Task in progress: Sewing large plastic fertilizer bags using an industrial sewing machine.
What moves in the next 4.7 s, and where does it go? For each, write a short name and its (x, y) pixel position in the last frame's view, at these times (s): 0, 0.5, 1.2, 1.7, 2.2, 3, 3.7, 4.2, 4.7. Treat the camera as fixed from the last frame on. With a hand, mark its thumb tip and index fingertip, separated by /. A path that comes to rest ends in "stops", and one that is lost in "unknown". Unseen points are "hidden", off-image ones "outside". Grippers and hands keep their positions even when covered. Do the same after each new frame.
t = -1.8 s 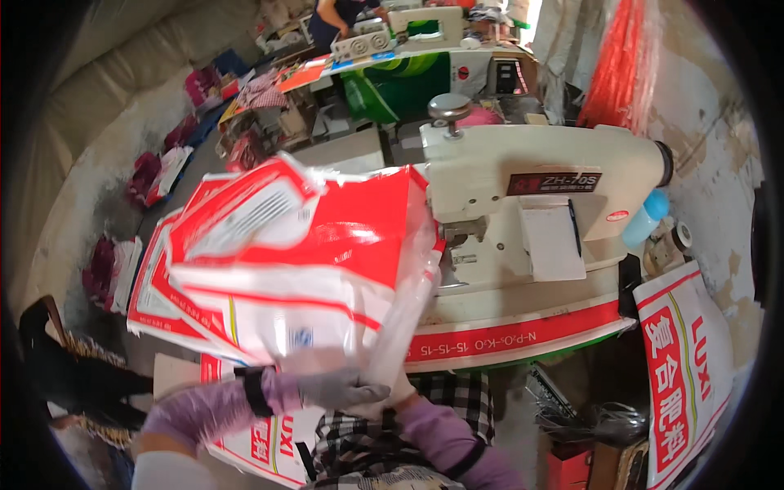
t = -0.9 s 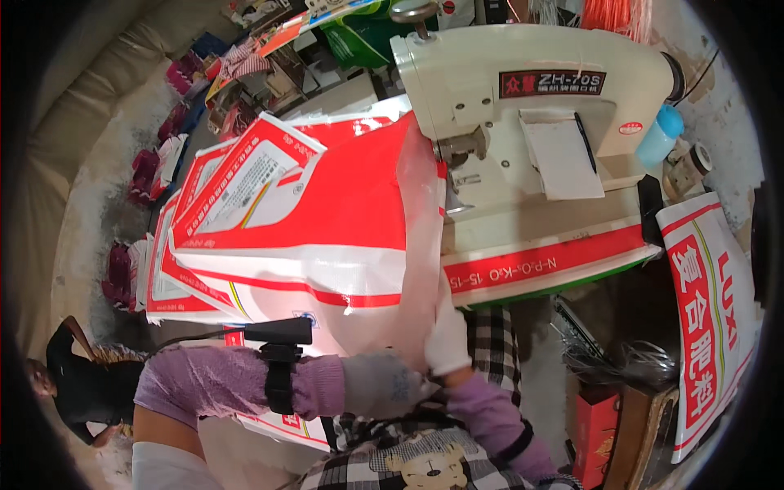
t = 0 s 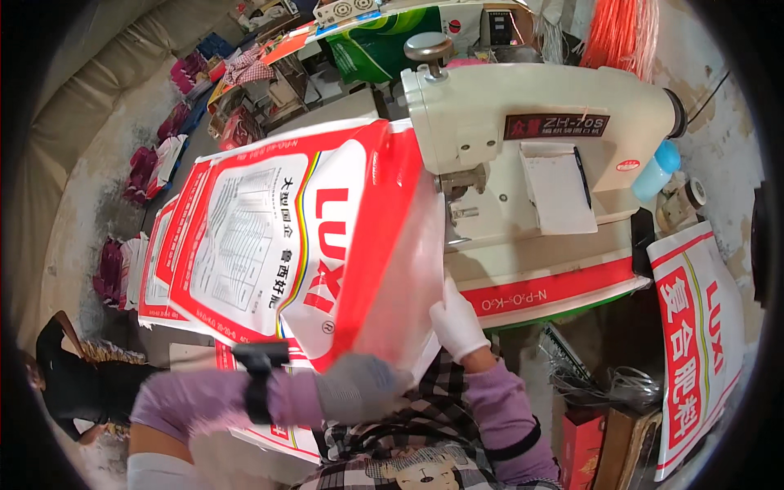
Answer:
red and white LUXI fertilizer bag: (386, 251) (373, 252) (339, 162) (275, 220) (240, 254) (271, 239) (259, 229) (258, 255) (278, 245)
left hand: (404, 393)/(392, 372) (406, 334)/(410, 332) (209, 93)/(214, 67) (129, 233)/(130, 220) (396, 238)/(394, 223) (404, 270)/(408, 221) (422, 256)/(424, 237) (444, 233)/(431, 212) (387, 393)/(376, 365)
right hand: (438, 299)/(453, 266) (433, 320)/(449, 274) (423, 274)/(432, 243) (396, 376)/(393, 357) (403, 402)/(397, 395) (415, 260)/(423, 247) (420, 260)/(416, 246) (390, 404)/(394, 386) (450, 361)/(452, 364)

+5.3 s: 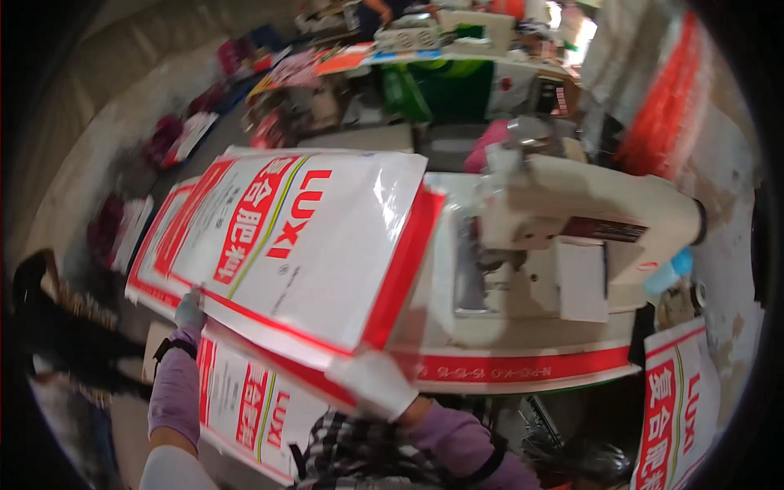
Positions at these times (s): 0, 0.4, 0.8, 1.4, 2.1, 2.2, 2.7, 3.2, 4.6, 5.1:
red and white LUXI fertilizer bag: (294, 239) (235, 277) (228, 296) (205, 417) (260, 397) (226, 400) stops
red and white LUXI fertilizer bag: (410, 245) (410, 245) (410, 245) (410, 245) (410, 245) (410, 245) (297, 266) (277, 262) (265, 260) (293, 292)
left hand: (198, 303)/(196, 283) (234, 415)/(249, 409) (236, 440)/(247, 445) outside (301, 472)/(284, 473) (291, 411)/(284, 398) (402, 361)/(396, 354) (386, 358)/(390, 346) (358, 353)/(352, 345) (262, 434)/(254, 425)
right hand: (340, 374)/(337, 370) (269, 421)/(256, 409) (345, 328)/(338, 313) (322, 401)/(324, 400) (361, 363)/(361, 351) (345, 398)/(342, 389) (458, 346)/(451, 344) (414, 358)/(411, 354) (352, 381)/(344, 380) (424, 282)/(430, 279)

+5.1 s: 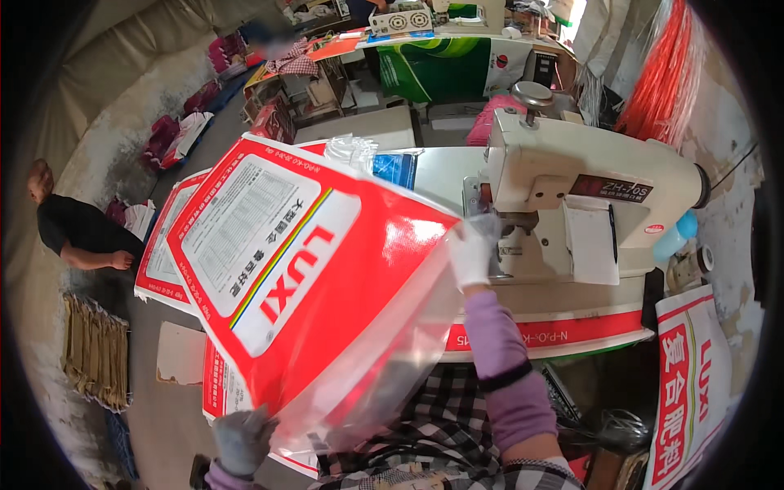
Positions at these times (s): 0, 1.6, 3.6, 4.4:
red and white LUXI fertilizer bag: (300, 269) (289, 277) (385, 286) (453, 233)
left hand: (278, 421)/(270, 412) (469, 209)/(472, 208) (403, 422)/(408, 416) (452, 343)/(433, 324)
right hand: (429, 253)/(435, 250) (506, 406)/(515, 389) (448, 359)/(465, 332) (478, 291)/(496, 258)

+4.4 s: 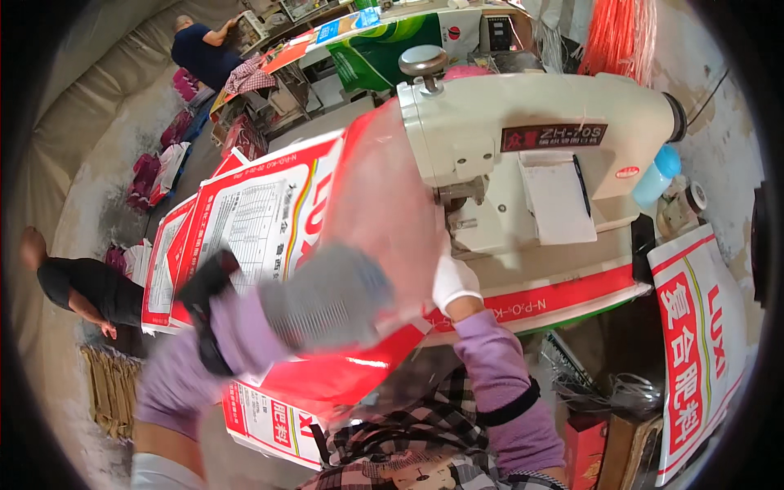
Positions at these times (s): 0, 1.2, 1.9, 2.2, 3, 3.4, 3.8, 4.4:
red and white LUXI fertilizer bag: (380, 220) (328, 187) (287, 273) (289, 270) (288, 288) (293, 236) (256, 265) (218, 289)
red and white LUXI fertilizer bag: (270, 233) (270, 233) (270, 233) (270, 233) (270, 233) (270, 233) (308, 329) (302, 288)
left hand: (383, 332)/(361, 316) (82, 167)/(77, 143) (372, 241)/(383, 229) (418, 243)/(421, 232) (449, 329)/(450, 308) (246, 343)/(247, 320) (206, 368)/(222, 358) (219, 425)/(222, 429)
right hand: (437, 271)/(451, 233) (409, 334)/(401, 317) (398, 392)/(396, 392) (392, 399)/(401, 398) (448, 384)/(444, 382) (397, 365)/(397, 354) (396, 373)/(367, 342) (397, 219)/(376, 198)

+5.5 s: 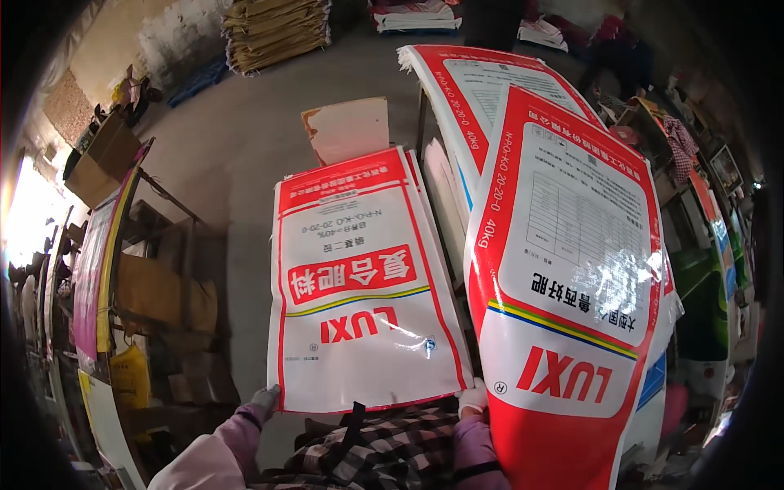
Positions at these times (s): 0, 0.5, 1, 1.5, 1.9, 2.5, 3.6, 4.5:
red and white LUXI fertilizer bag: (355, 282) (387, 287) stops
red and white LUXI fertilizer bag: (570, 288) (570, 288) (561, 301) (566, 269) (579, 254) (611, 284) (603, 286) (579, 272)
left hand: (280, 382)/(284, 385) (349, 296)/(345, 278) (437, 228)/(441, 218) (475, 213)/(474, 205) (477, 200)/(465, 196) (559, 456)/(562, 452) (552, 413)/(571, 389) (536, 357)/(547, 317)
right hand: (475, 388)/(473, 382) (430, 463)/(431, 449) outside/(537, 489) (591, 462)/(575, 435) (580, 454)/(588, 436) (575, 454)/(566, 450) outside/(611, 471) (670, 345)/(643, 333)

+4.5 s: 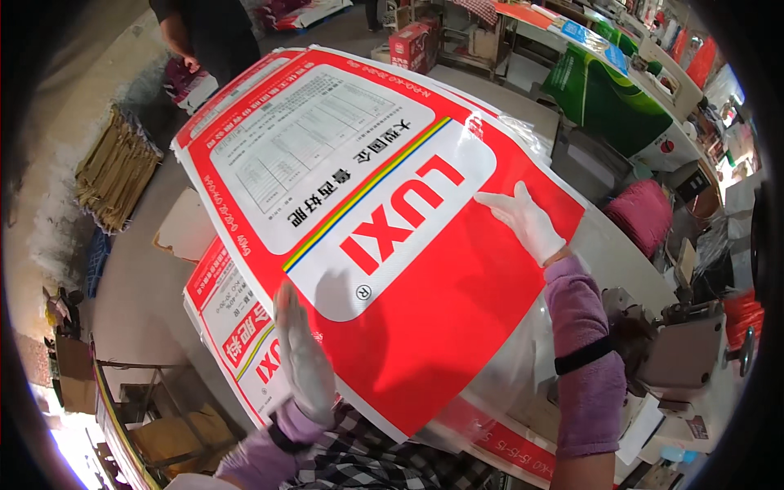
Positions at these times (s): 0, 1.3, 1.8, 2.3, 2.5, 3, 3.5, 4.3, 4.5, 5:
red and white LUXI fertilizer bag: (374, 202) (365, 197) (331, 201) (387, 255) (409, 254) (385, 248) (347, 277) (317, 242) (283, 253) (421, 317)
left hand: (296, 324)/(295, 285) (385, 245)/(405, 246) (484, 404)/(478, 406) (445, 383)/(460, 364) (433, 386)/(441, 350) (405, 395)/(393, 390) (246, 428)/(250, 419) (240, 418)/(236, 403) (203, 345)/(203, 331) (579, 271)/(595, 272)
right hand: (522, 181)/(481, 197) (506, 401)/(508, 389) (493, 398)/(488, 391) (431, 408)/(444, 407) (431, 413)/(441, 407) (373, 453)/(364, 438) (451, 365)/(468, 345) (532, 339)/(543, 334) (467, 397)/(488, 348) (472, 486)/(477, 470)

